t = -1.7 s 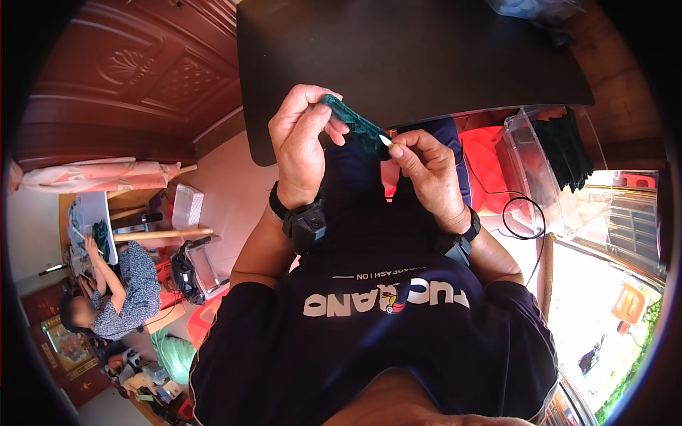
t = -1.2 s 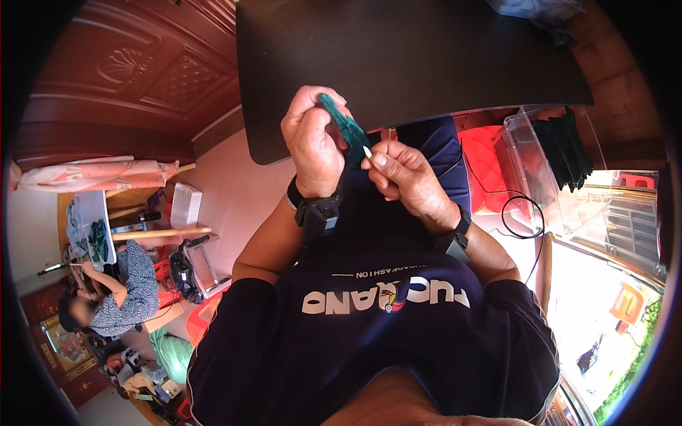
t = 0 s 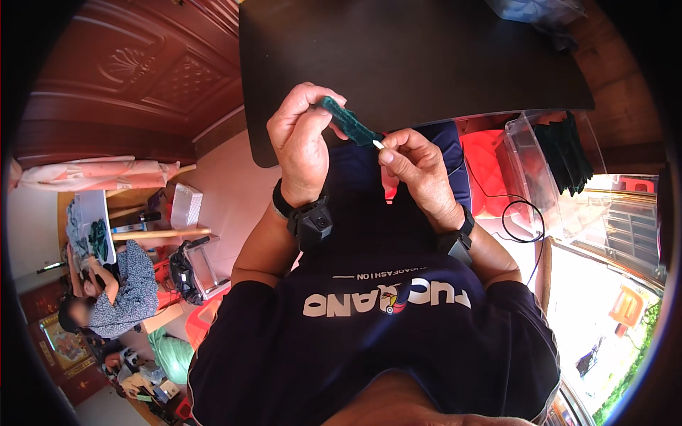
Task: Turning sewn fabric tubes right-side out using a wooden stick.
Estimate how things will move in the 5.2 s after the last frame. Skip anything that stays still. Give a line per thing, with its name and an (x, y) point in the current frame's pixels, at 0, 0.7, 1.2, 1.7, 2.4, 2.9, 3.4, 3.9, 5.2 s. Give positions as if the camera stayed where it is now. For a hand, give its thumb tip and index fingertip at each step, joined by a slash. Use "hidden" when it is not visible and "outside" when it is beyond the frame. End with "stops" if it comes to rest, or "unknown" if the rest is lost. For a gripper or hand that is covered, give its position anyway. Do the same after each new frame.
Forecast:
dark green velvet fabric tube: (351, 124) (350, 130) (349, 139) (350, 159) (343, 116) (376, 118) (382, 114) (365, 119) (356, 119)
wooden stick: (378, 145) (372, 154) (376, 154) (371, 172) (372, 142) (378, 145) (385, 147) (392, 149) (384, 149)
left hand: (321, 110)/(340, 98) (326, 121)/(343, 115) (324, 130)/(341, 127) (329, 140)/(343, 143) (346, 146)/(354, 133) (379, 185)/(378, 186) (336, 153)/(348, 116) (341, 111)/(370, 107) (324, 96)/(342, 77)
right hand: (382, 153)/(382, 154) (379, 158)/(369, 174) (379, 160)/(375, 167) (372, 174)/(366, 190) (383, 150)/(374, 159) (400, 139)/(390, 146) (401, 137)/(392, 137) (387, 159)/(385, 154) (391, 153)/(379, 157)

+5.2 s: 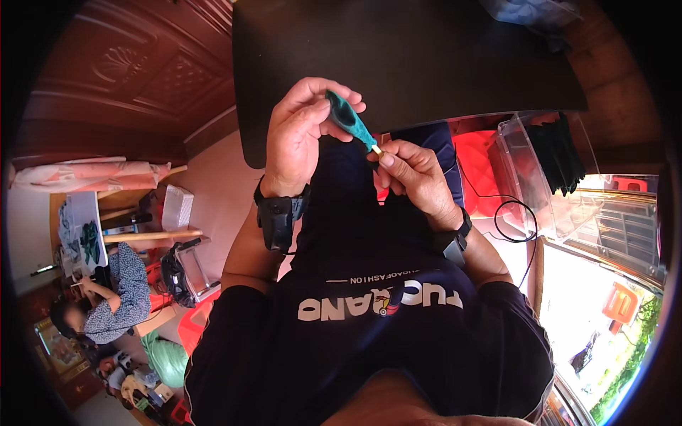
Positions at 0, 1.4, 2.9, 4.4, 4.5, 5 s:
dark green velvet fabric tube: (350, 120) (348, 144) (343, 129) (344, 131) (351, 125) (338, 139)
left hand: (318, 97)/(336, 78) (329, 117)/(329, 125) (310, 101)/(322, 109) (327, 131)/(340, 122) (314, 124)/(327, 97) (306, 129)/(325, 131)
right hand: (384, 154)/(371, 158) (377, 165)/(367, 181) (378, 151)/(365, 172) (376, 155)/(366, 175) (380, 149)/(368, 171) (373, 161)/(366, 181)

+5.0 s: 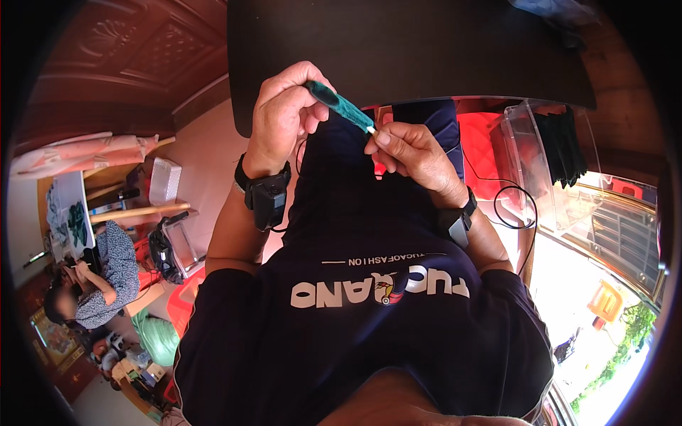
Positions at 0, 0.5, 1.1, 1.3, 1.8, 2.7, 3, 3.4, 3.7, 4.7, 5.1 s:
dark green velvet fabric tube: (343, 106) (342, 109) (360, 88) (352, 94) (350, 93) (351, 99) (352, 92) (350, 93) (360, 94) (352, 92) (351, 93)
wooden stick: (372, 130) (370, 131) (384, 115) (379, 121) (378, 122) (378, 125) (380, 117) (382, 115) (384, 116) (380, 113) (378, 111)
left hand: (308, 94)/(329, 97) (313, 88)/(329, 99) (316, 90)/(330, 60) (308, 82)/(329, 41) (319, 85)/(334, 76) (323, 85)/(343, 84) (322, 71)/(341, 69) (320, 72)/(339, 73) (330, 83)/(351, 76) (318, 73)/(339, 71) (315, 75)/(336, 78)
right hand: (379, 133)/(369, 154) (377, 134)/(366, 156) (391, 120)/(376, 142) (387, 124)/(374, 147) (386, 125)/(373, 150) (381, 125)/(369, 145) (386, 121)/(373, 140) (389, 123)/(377, 132) (389, 120)/(375, 133) (389, 123)/(379, 127) (386, 120)/(378, 125)

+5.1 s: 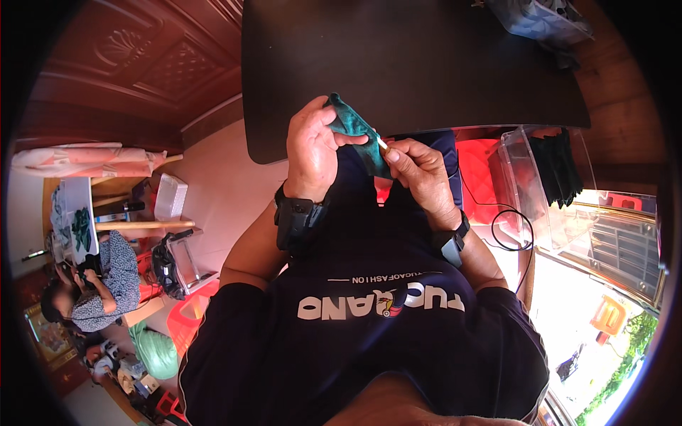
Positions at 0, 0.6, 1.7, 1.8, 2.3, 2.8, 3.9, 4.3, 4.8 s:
dark green velvet fabric tube: (358, 128) (352, 2) outside outside outside outside outside outside outside
wooden stick: (383, 144) (388, 20) (373, 5) (371, 4) (372, 0) outside (372, 3) (367, 6) (371, 1)
left hand: (326, 110)/(345, 113) outside outside outside outside outside outside outside outside
right hand: (390, 153)/(382, 157) (395, 34)/(393, 34) (375, 13)/(383, 12) (376, 13)/(384, 13) (375, 0)/(376, 12) (380, 2)/(384, 7) (373, 7)/(377, 9) (374, 9)/(371, 19) (374, 10)/(377, 9)

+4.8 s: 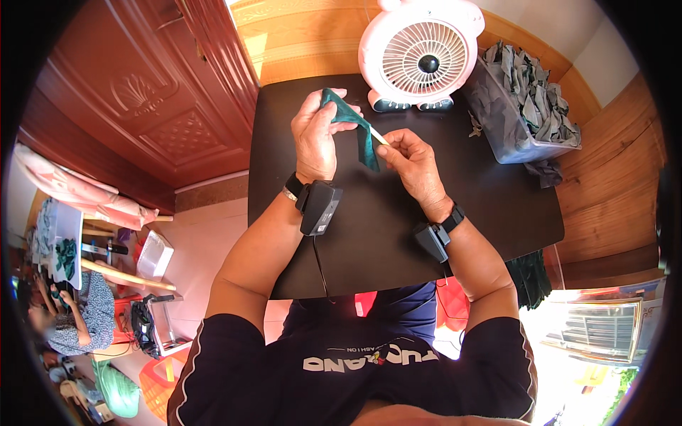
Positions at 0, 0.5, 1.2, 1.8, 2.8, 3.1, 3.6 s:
dark green velvet fabric tube: (352, 118) (355, 122) (355, 130) (366, 122) (365, 126) (375, 111) (366, 122)
wooden stick: (378, 136) (381, 138) (375, 144) (391, 132) (385, 142) (402, 129) (398, 135)
left hand: (333, 103)/(344, 93) (330, 106)/(344, 92) (336, 122)/(353, 109) (344, 114)/(359, 99) (359, 125)/(370, 114) (350, 118)/(356, 95) (340, 106)/(345, 88)
right hand: (380, 148)/(383, 145) (382, 147)/(384, 146) (378, 153)/(373, 159) (391, 141)/(396, 137) (384, 150)/(383, 152) (398, 137)/(401, 130) (393, 142)/(399, 136)

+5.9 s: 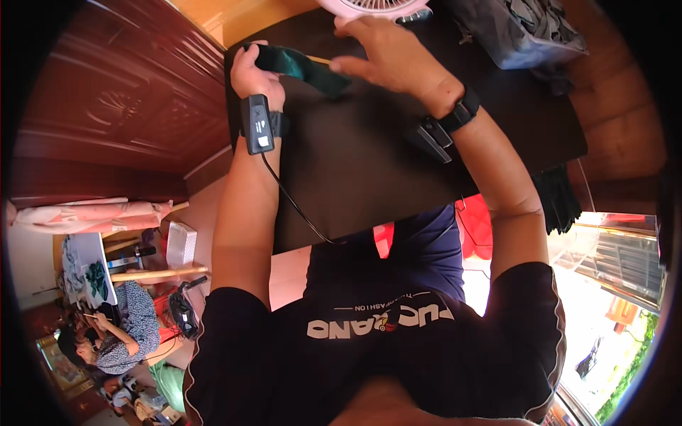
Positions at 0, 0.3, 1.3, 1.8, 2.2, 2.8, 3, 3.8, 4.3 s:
dark green velvet fabric tube: (298, 67) (284, 52) (288, 44) (295, 36) (291, 54) (288, 48) (285, 49) (291, 51) (290, 57)
wooden stick: (320, 61) (317, 47) (323, 41) (328, 40) (328, 52) (321, 52) (323, 52) (324, 54) (325, 59)
left hand: (247, 49)/(255, 45) (238, 45)/(256, 35) (313, 66)/(325, 79) (272, 51)/(282, 36) (238, 49)/(258, 33) (249, 38)/(270, 29) (245, 37)/(263, 24) (255, 45)/(268, 36) (263, 49)/(277, 40)
right hand: (332, 59)/(331, 37) (337, 61)/(338, 56) (338, 52)/(341, 58) (344, 53)/(344, 58) (345, 61)/(343, 69) (338, 61)/(336, 66) (341, 62)/(341, 65) (338, 60)/(338, 67) (334, 69)/(332, 69)

